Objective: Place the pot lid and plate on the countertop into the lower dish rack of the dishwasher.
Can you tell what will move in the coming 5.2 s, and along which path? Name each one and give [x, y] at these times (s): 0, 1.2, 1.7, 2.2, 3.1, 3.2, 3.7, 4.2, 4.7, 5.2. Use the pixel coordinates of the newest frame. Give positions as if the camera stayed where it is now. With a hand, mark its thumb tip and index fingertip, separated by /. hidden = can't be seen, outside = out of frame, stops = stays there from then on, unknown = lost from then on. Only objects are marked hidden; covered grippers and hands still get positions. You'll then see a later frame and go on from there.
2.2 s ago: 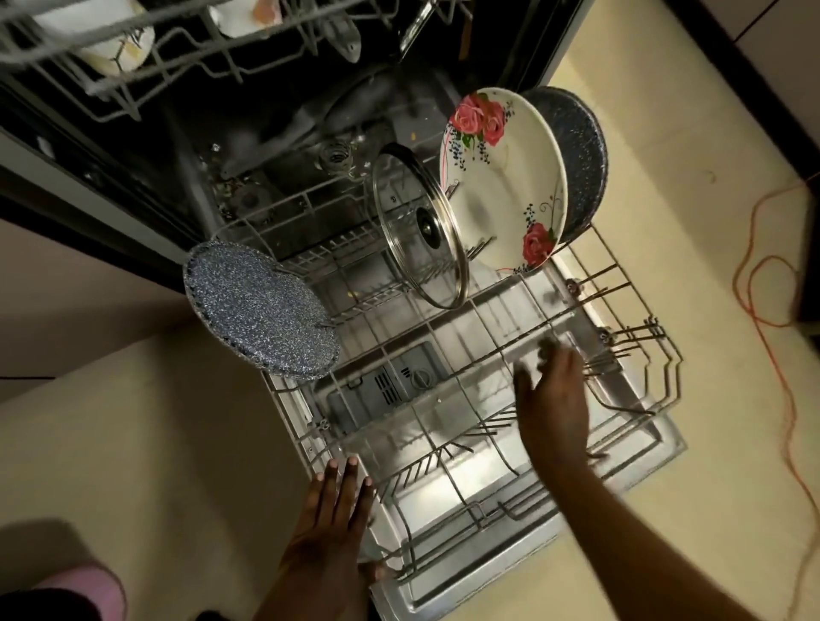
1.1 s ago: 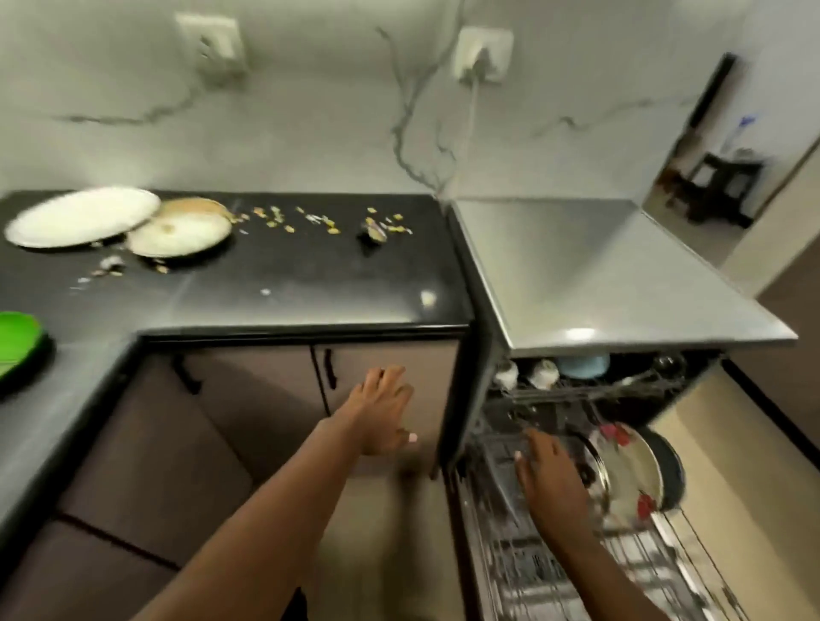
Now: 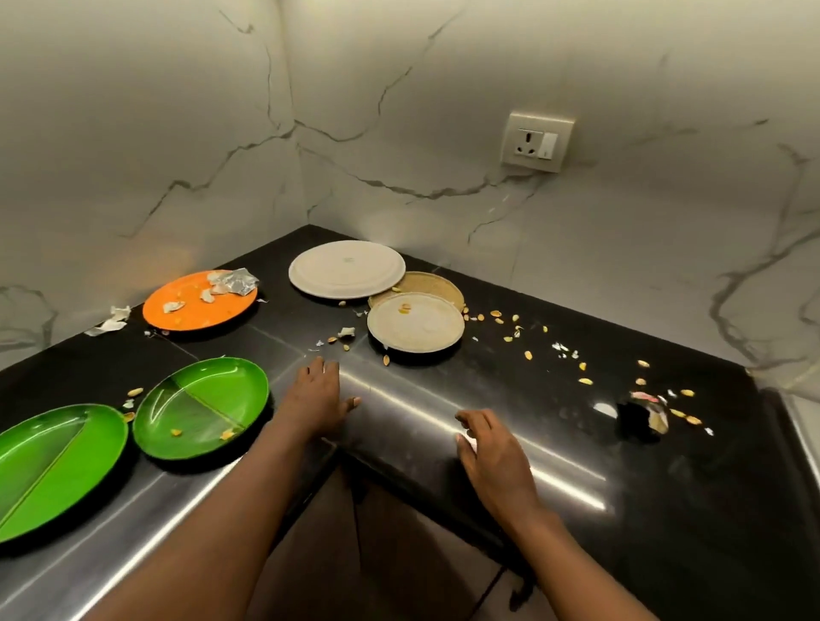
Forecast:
small off-white plate: [415, 321] [440, 272] [476, 348] outside outside outside outside outside stops
left hand: [360, 397]/[333, 361] [362, 405]/[340, 356] [387, 435]/[388, 389] outside/[439, 611] outside outside outside outside outside outside
right hand: [456, 438]/[455, 419] [456, 292]/[463, 287] [509, 372]/[515, 368] outside outside outside outside outside outside outside

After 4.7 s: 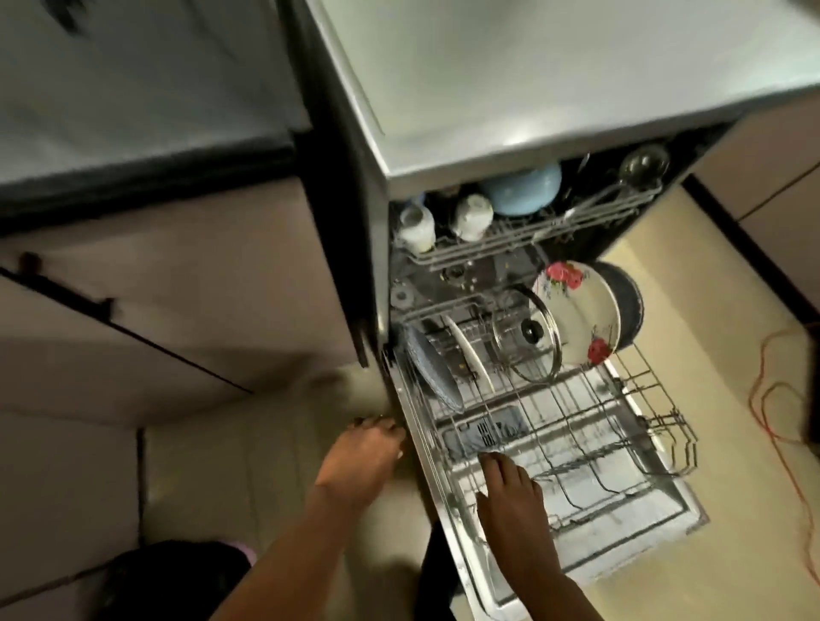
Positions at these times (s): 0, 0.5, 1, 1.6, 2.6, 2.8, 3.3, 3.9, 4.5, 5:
left hand: [399, 445]/[402, 435] outside unknown
right hand: [482, 522]/[478, 469] [180, 514]/[146, 448] outside outside outside outside outside outside unknown

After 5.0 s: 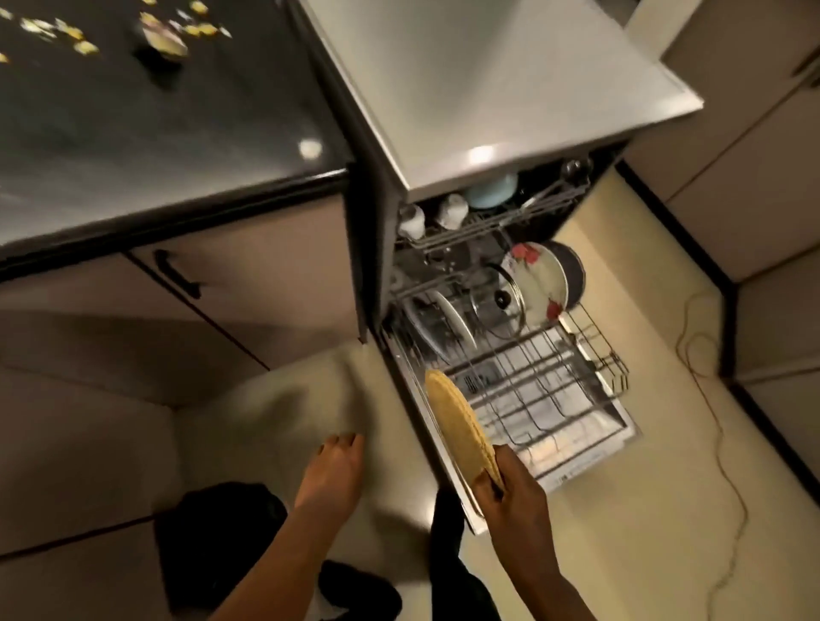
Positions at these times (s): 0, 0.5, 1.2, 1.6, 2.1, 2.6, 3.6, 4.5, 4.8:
tan speckled plate: [461, 429] [499, 412] [490, 393] [487, 399] stops
left hand: [348, 466]/[362, 439] [476, 469]/[474, 437] [471, 484]/[474, 445] [465, 485]/[475, 443] [445, 475]/[456, 439] [370, 451]/[374, 413] outside outside outside
right hand: [480, 480]/[486, 483] [508, 447]/[511, 443] [498, 421]/[497, 413] [498, 437]/[504, 430] [509, 471]/[508, 447] [442, 439]/[435, 405] outside outside outside

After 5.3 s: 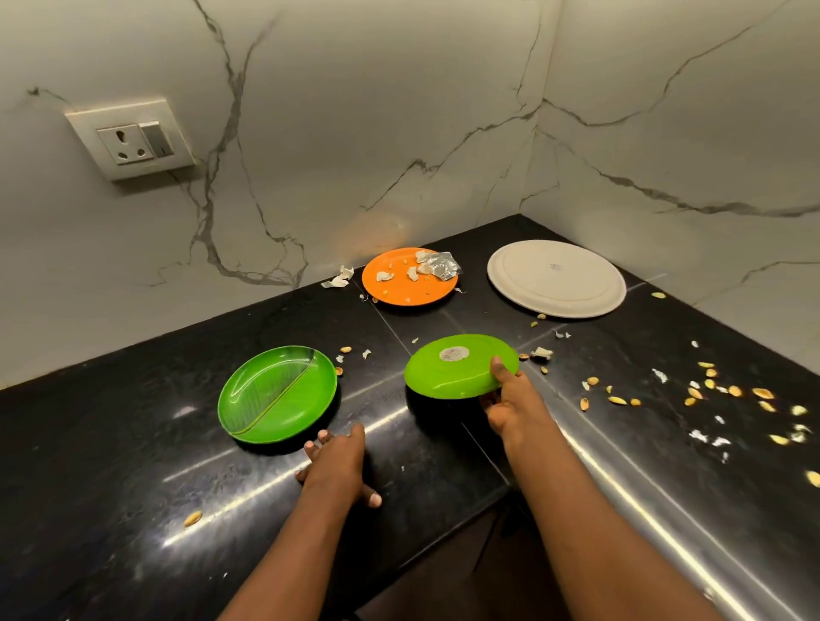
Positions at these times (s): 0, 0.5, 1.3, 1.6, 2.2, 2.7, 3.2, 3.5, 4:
green leaf-pattern plate: [461, 366] [498, 498] hidden hidden hidden hidden hidden hidden hidden
left hand: [374, 509]/[356, 428] [375, 500]/[356, 451] outside outside unknown
right hand: [489, 358]/[492, 354] [541, 529]/[546, 495] unknown

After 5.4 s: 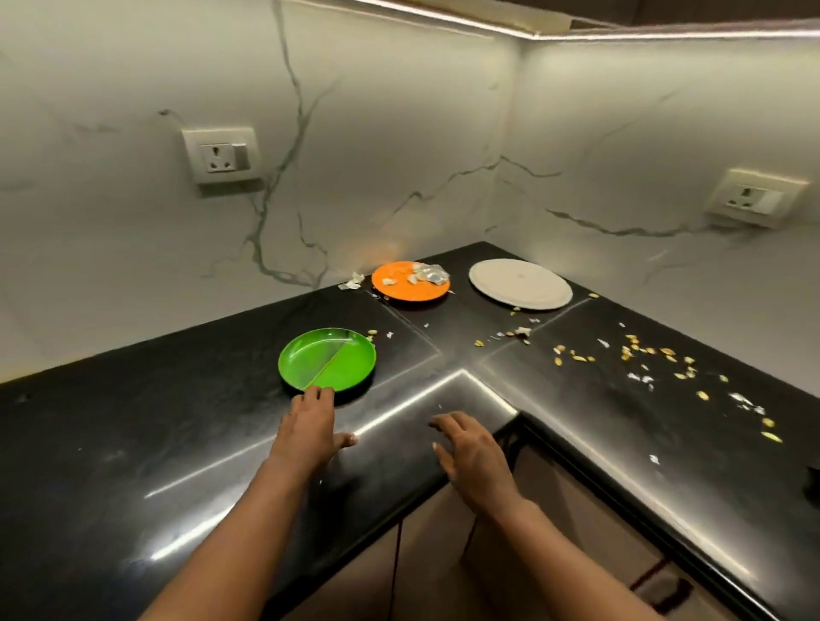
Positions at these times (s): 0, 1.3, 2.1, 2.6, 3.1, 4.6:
green leaf-pattern plate: [328, 360] [341, 318] [434, 375] outside outside outside
left hand: [358, 436]/[332, 394] [347, 458]/[325, 413] [347, 459]/[346, 424] outside outside outside
right hand: [434, 446]/[428, 423] [351, 315]/[355, 306] [449, 378]/[456, 363] outside outside outside

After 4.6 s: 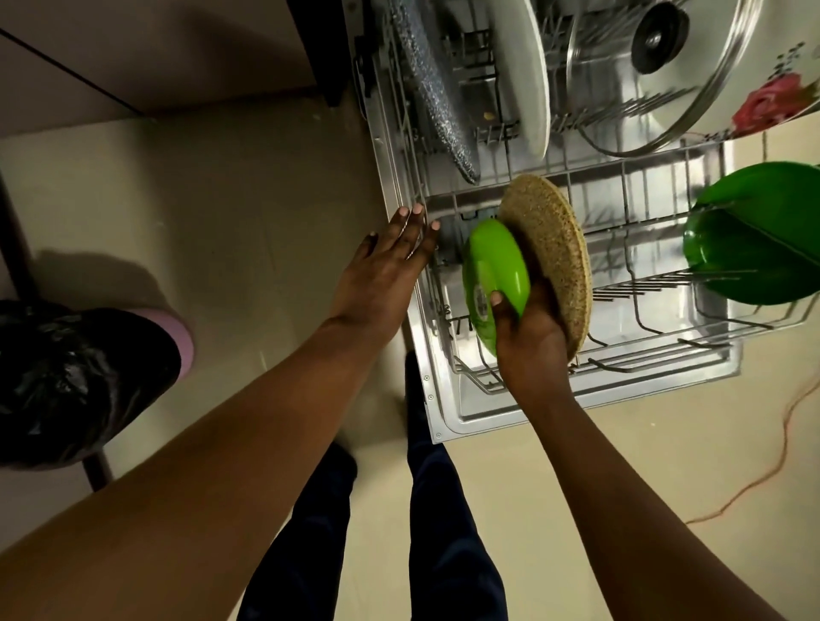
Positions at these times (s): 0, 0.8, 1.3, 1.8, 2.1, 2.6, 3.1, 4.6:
left hand: [386, 267]/[436, 213] [343, 314]/[397, 243] unknown
right hand: [498, 292]/[525, 267] [503, 404]/[513, 354] unknown

